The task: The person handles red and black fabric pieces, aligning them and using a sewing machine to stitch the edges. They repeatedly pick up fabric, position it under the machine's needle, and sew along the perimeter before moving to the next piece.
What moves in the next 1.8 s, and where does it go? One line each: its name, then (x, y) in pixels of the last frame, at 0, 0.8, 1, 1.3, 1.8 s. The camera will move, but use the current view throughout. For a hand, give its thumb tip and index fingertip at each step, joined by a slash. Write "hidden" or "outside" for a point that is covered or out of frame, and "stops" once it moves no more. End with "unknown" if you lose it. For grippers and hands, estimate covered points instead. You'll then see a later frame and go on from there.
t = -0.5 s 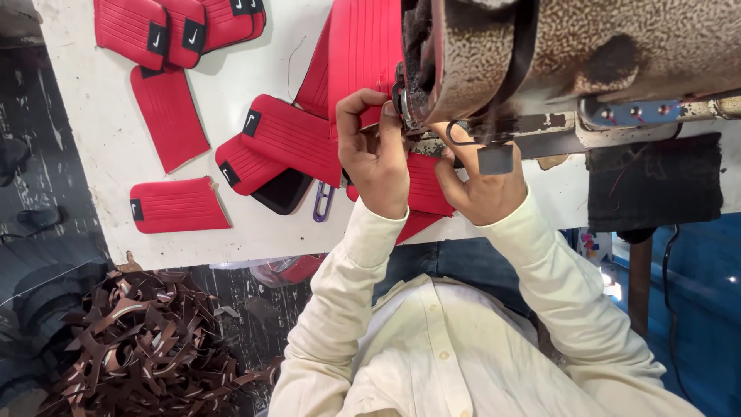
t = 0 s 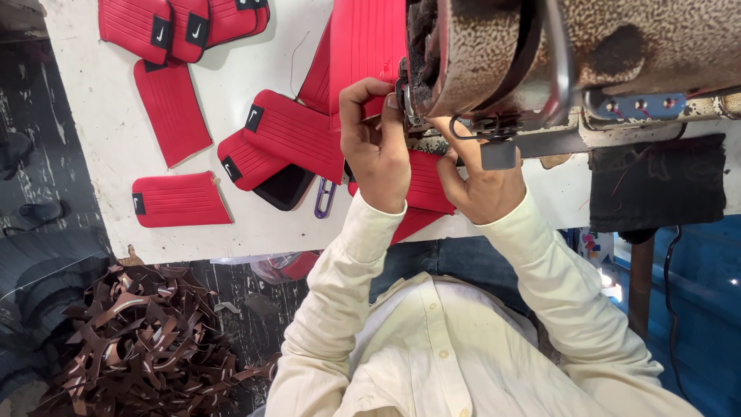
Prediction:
red ribbed fabric piece with black label: (369, 49) (372, 46) (380, 48) (365, 144) (363, 135)
left hand: (394, 99)/(384, 90) (395, 98)/(389, 85) (350, 82)/(345, 51) (411, 184)/(395, 155) (404, 171)/(390, 141)
right hand: (454, 154)/(432, 113) (456, 155)/(438, 116) (457, 155)/(441, 118) (441, 153)/(433, 141) (426, 147)/(420, 146)

